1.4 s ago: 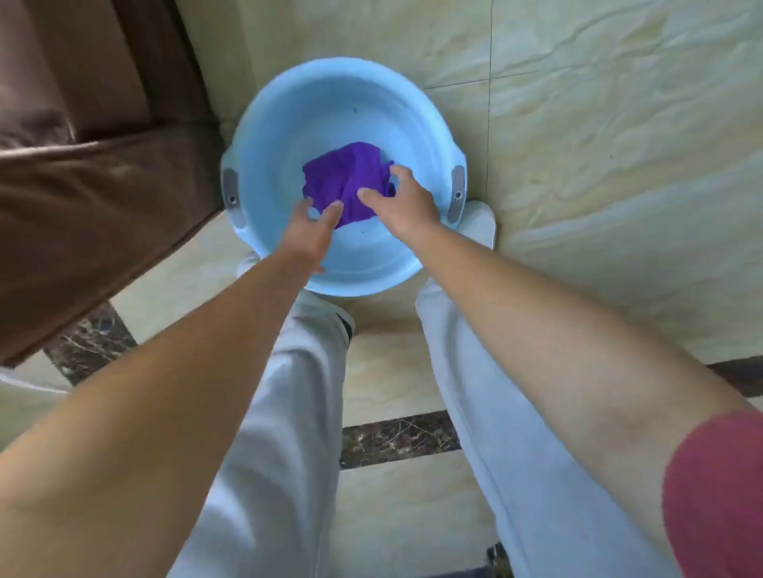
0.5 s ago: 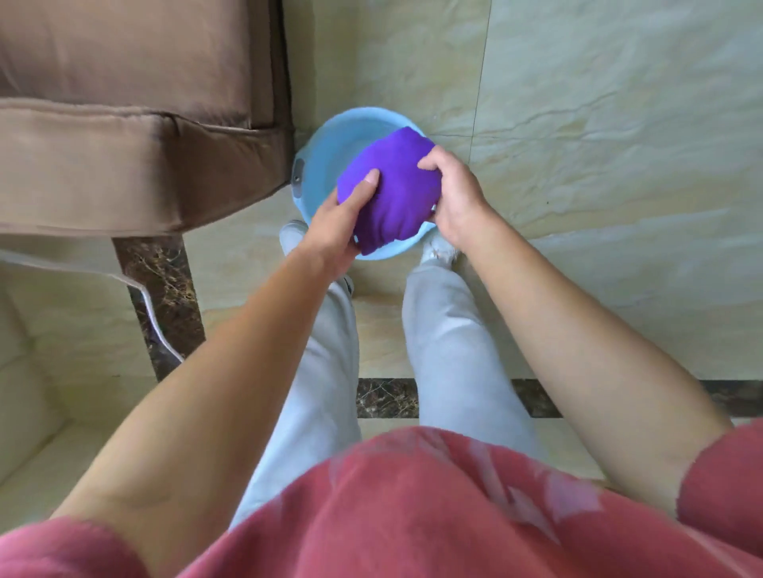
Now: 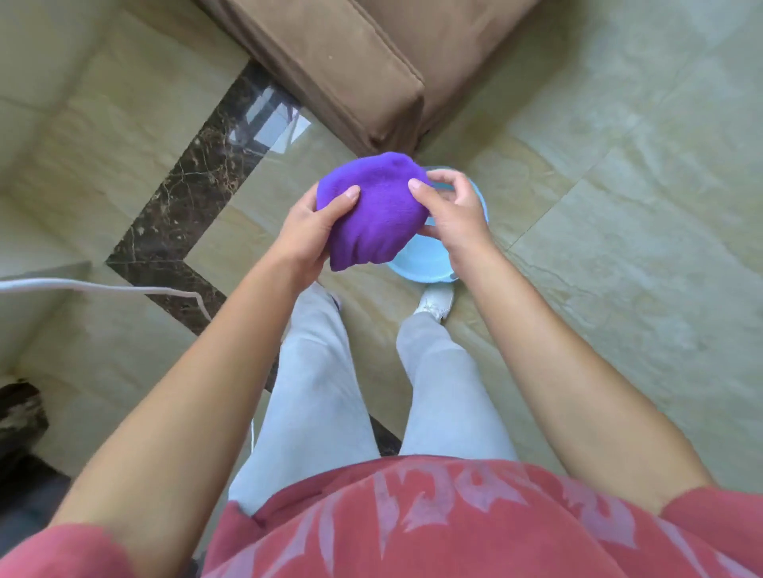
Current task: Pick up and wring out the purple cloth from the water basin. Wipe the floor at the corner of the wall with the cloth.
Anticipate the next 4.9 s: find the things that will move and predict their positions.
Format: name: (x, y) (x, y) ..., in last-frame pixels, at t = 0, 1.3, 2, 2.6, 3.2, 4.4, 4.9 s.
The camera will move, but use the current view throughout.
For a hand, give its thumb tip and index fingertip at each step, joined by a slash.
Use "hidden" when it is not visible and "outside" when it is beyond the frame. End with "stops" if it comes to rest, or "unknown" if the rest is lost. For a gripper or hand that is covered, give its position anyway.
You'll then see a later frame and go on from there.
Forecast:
purple cloth: (376, 209) outside (122, 42) (134, 3) (95, 70) (25, 180) (56, 131)
left hand: (359, 196)/(356, 187) outside (103, 56)/(101, 61) (132, 144)/(117, 139) (119, 182)/(102, 184) (127, 219)/(100, 228) (133, 224)/(121, 236)
right hand: (410, 181)/(421, 176) outside (121, 27)/(123, 19) (153, 33)/(137, 15) (105, 101)/(92, 82) (47, 193)/(31, 191) (77, 146)/(58, 140)

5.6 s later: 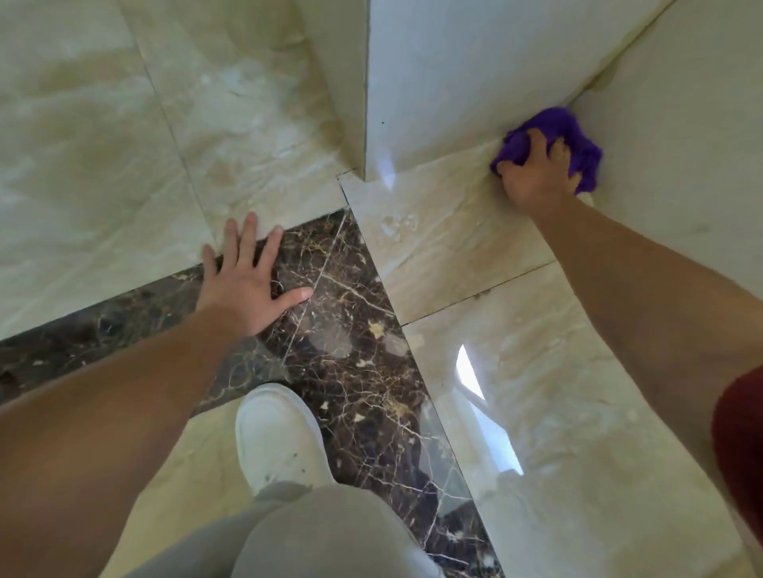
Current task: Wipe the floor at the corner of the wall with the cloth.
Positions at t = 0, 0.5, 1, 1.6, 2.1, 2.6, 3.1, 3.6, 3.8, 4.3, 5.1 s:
purple cloth: (550, 147) (400, 197) (313, 169) (301, 146) (286, 127) (286, 115) (259, 40) outside outside outside outside
left hand: (312, 286)/(277, 223) (302, 285)/(275, 222) (234, 303)/(198, 214) (167, 264)/(112, 182) (117, 258)/(102, 175) (118, 151)/(77, 82) (123, 129)/(68, 73) (66, 46)/outside (66, 17)/outside (80, 18)/outside (89, 28)/outside
right hand: (503, 163)/(533, 133) (360, 230)/(379, 189) (291, 204)/(304, 159) (268, 181)/(288, 125) (243, 165)/(280, 119) (237, 137)/(283, 108) (206, 64)/(250, 30) outside outside outside outside

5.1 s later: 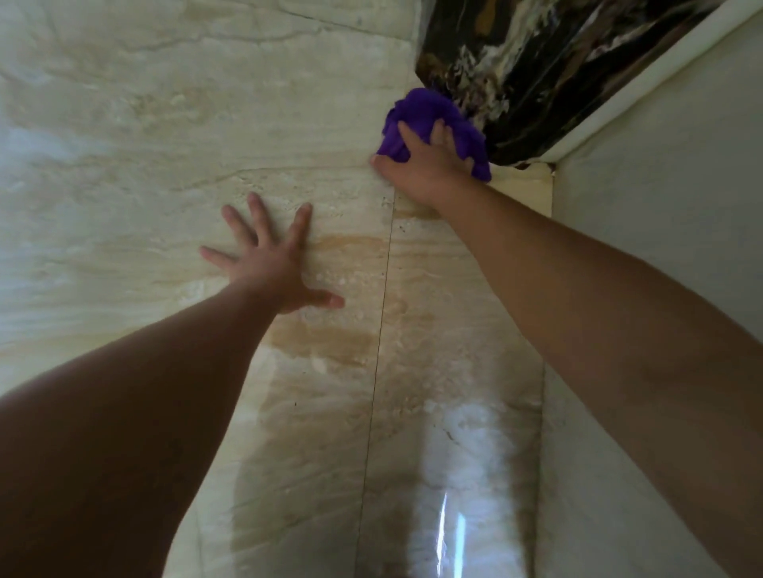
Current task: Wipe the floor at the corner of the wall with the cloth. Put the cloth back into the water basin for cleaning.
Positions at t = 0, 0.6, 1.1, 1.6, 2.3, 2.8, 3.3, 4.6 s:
purple cloth: (430, 136) (432, 157) (508, 267) (552, 559) hidden hidden hidden outside
left hand: (346, 305)/(307, 200) (345, 309)/(310, 203) (340, 304)/(290, 241) (451, 562)/(406, 544) unknown
right hand: (372, 159)/(404, 122) (410, 191)/(410, 157) (495, 289)/(502, 255) outside/(538, 510) unknown

